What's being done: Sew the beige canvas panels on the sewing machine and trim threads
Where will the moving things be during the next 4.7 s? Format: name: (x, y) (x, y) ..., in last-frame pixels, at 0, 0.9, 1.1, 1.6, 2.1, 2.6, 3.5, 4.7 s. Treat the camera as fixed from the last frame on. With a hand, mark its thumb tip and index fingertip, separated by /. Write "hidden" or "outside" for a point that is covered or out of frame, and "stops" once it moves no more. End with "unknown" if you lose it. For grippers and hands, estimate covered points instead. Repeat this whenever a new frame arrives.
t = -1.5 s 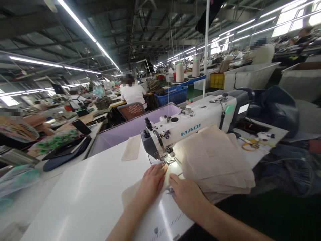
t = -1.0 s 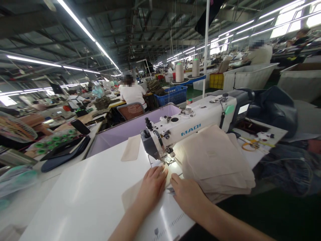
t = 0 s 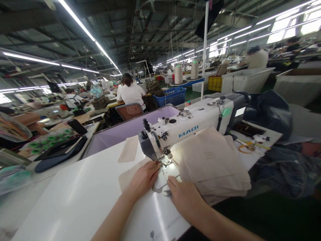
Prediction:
folded beige canvas panel: (136, 175) (136, 174) (135, 175) (148, 194) (152, 190) (152, 190) (139, 194) (140, 189)
dark thread snips: (169, 193) (168, 197) (168, 198) (176, 184) (174, 183) (172, 182) (170, 197) (169, 191)
left hand: (159, 171)/(164, 168) (159, 172)/(163, 167) (159, 172)/(163, 167) (141, 177)/(142, 178) (137, 186)/(133, 191) (138, 188)/(133, 193) (165, 183)/(168, 173) (164, 178)/(166, 170)
right hand: (176, 192)/(169, 188) (175, 197)/(168, 188) (175, 197)/(167, 188) (180, 187)/(169, 178) (177, 186)/(169, 181) (171, 186)/(166, 173) (178, 194)/(171, 194) (177, 188)/(169, 187)

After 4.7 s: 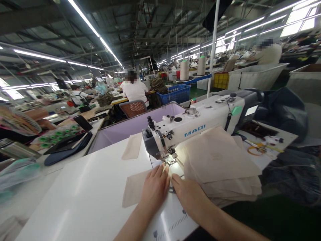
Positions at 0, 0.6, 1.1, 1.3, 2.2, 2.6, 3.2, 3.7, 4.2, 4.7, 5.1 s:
folded beige canvas panel: (143, 187) (144, 186) (142, 176) (141, 172) (139, 169) (171, 207) (172, 205) (167, 188) (161, 172) (138, 146) (116, 142)
beige canvas panel: (216, 156) (216, 156) (216, 156) (216, 156) (216, 156) (216, 156) (216, 156) (216, 156) (216, 156) (209, 167) (210, 169)
dark thread snips: (173, 190) (174, 195) (169, 183) (167, 181) (170, 193) (173, 197) (174, 197) (168, 183) (170, 189) (213, 180) (215, 178)
left hand: (167, 177)/(169, 169) (168, 195)/(176, 182) (164, 181)/(169, 175) (163, 174)/(168, 171) (162, 171)/(166, 165) (166, 185)/(172, 179) (166, 183)/(170, 176) (161, 171)/(165, 167) (164, 184)/(168, 172) (143, 163)/(144, 154) (166, 182)/(168, 173)
right hand: (180, 187)/(172, 186) (182, 192)/(173, 184) (176, 182)/(170, 181) (174, 179)/(170, 179) (178, 190)/(169, 180) (182, 195)/(171, 184) (182, 196)/(172, 187) (175, 184)/(171, 181) (177, 186)/(171, 183) (217, 180)/(203, 171) (216, 178)/(205, 173)

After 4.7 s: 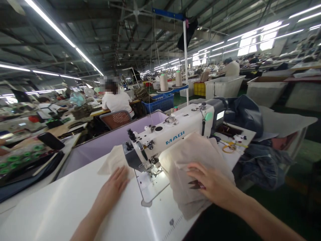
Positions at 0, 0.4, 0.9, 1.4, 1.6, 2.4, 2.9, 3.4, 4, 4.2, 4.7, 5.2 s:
folded beige canvas panel: (120, 163) (94, 162) hidden hidden hidden hidden hidden hidden hidden hidden hidden hidden
beige canvas panel: (191, 173) (193, 174) (149, 228) (138, 221) (139, 218) (135, 225) (135, 223) (138, 224) (139, 227) (139, 224) (146, 193) (150, 186)
dark thread snips: (197, 185) (197, 183) outside (166, 206) (171, 208) (158, 204) (158, 202) (160, 205) (160, 207) (160, 207) (159, 210) (157, 204)
left hand: (128, 181)/(129, 170) (152, 197)/(154, 186) outside (115, 231)/(116, 240) (111, 233)/(113, 237) (108, 231)/outside (109, 230)/(108, 240) (110, 230)/outside (107, 237)/outside outside/(114, 239) (146, 183)/(145, 176) (146, 174)/(148, 169)
right hand: (200, 185)/(187, 177) (199, 183)/(189, 179) outside/(160, 240) (165, 212)/(160, 200) (166, 208)/(166, 199) (160, 208)/(152, 208) (161, 206)/(153, 205) (164, 207)/(157, 208) (165, 207)/(157, 207) (165, 205)/(160, 208) (165, 208)/(158, 205) (163, 203)/(157, 197)

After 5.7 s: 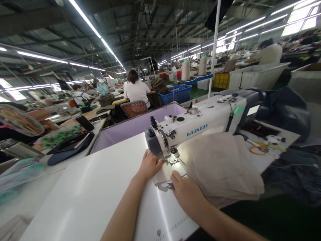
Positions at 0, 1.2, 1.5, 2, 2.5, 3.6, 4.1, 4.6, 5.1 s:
beige canvas panel: (165, 171) (159, 164) (156, 161) (152, 159) (153, 160) (144, 192) (145, 192) (145, 191) (145, 184)
dark thread snips: (171, 186) (169, 182) (169, 178) (171, 187) stops
left hand: (162, 159)/(163, 156) (164, 180)/(172, 174) (163, 172)/(169, 166) (163, 171)/(166, 164) (164, 170)/(166, 163) (166, 177)/(170, 171) (167, 176)/(170, 168) (167, 180)/(171, 172) (168, 184)/(174, 178)
right hand: (178, 185)/(172, 182) (176, 181)/(170, 175) (176, 178)/(170, 175) (178, 185)/(171, 177) (179, 187)/(172, 180) (179, 187)/(172, 184) (179, 186)/(173, 183) (181, 186)/(175, 185) (181, 186)/(173, 181)

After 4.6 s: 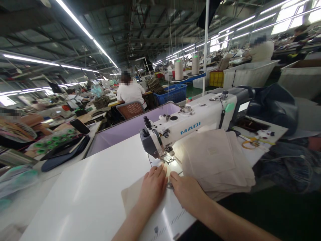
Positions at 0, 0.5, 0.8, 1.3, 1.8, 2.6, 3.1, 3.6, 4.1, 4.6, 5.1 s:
beige canvas panel: (142, 191) (142, 184) (139, 177) (138, 174) (138, 174) (155, 185) (154, 188) (153, 188) (142, 188) (142, 186) (142, 185)
dark thread snips: (170, 185) (169, 185) (166, 180) (168, 187) (168, 187) (180, 177) (173, 174) (170, 175) (171, 185) stops
left hand: (164, 179)/(168, 171) (165, 183)/(170, 176) (163, 173)/(167, 169) (161, 170)/(164, 164) (161, 169)/(164, 164) (140, 180)/(138, 183) (137, 188)/(134, 193) (135, 189)/(133, 192) (166, 177)/(169, 167) (165, 175)/(168, 166) (165, 174)/(167, 165)
right hand: (178, 184)/(171, 183) (177, 184)/(169, 180) (173, 178)/(169, 178) (176, 184)/(168, 175) (177, 184)/(168, 175) (178, 176)/(172, 176) (169, 178)/(166, 168) (173, 180)/(167, 172) (178, 183)/(173, 185) (178, 181)/(173, 183) (177, 180)/(172, 181)

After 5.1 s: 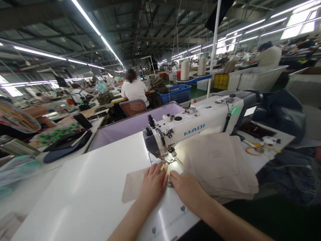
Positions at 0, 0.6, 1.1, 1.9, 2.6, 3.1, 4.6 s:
beige canvas panel: (142, 184) (143, 181) (139, 170) (140, 168) (156, 183) (169, 205) (162, 194)
dark thread snips: (171, 184) (171, 187) (166, 175) (168, 187) (169, 188) (172, 193) (179, 201)
left hand: (166, 174)/(168, 166) (167, 186)/(171, 177) (163, 172)/(166, 169) (163, 171)/(166, 165) (163, 176)/(166, 175) (165, 185)/(171, 177) (171, 210)/(167, 184)
right hand: (177, 181)/(172, 182) (179, 185)/(172, 183) (173, 174)/(169, 175) (177, 185)/(168, 177) (178, 186)/(169, 179) (181, 190)/(172, 185) (187, 203)/(171, 190)

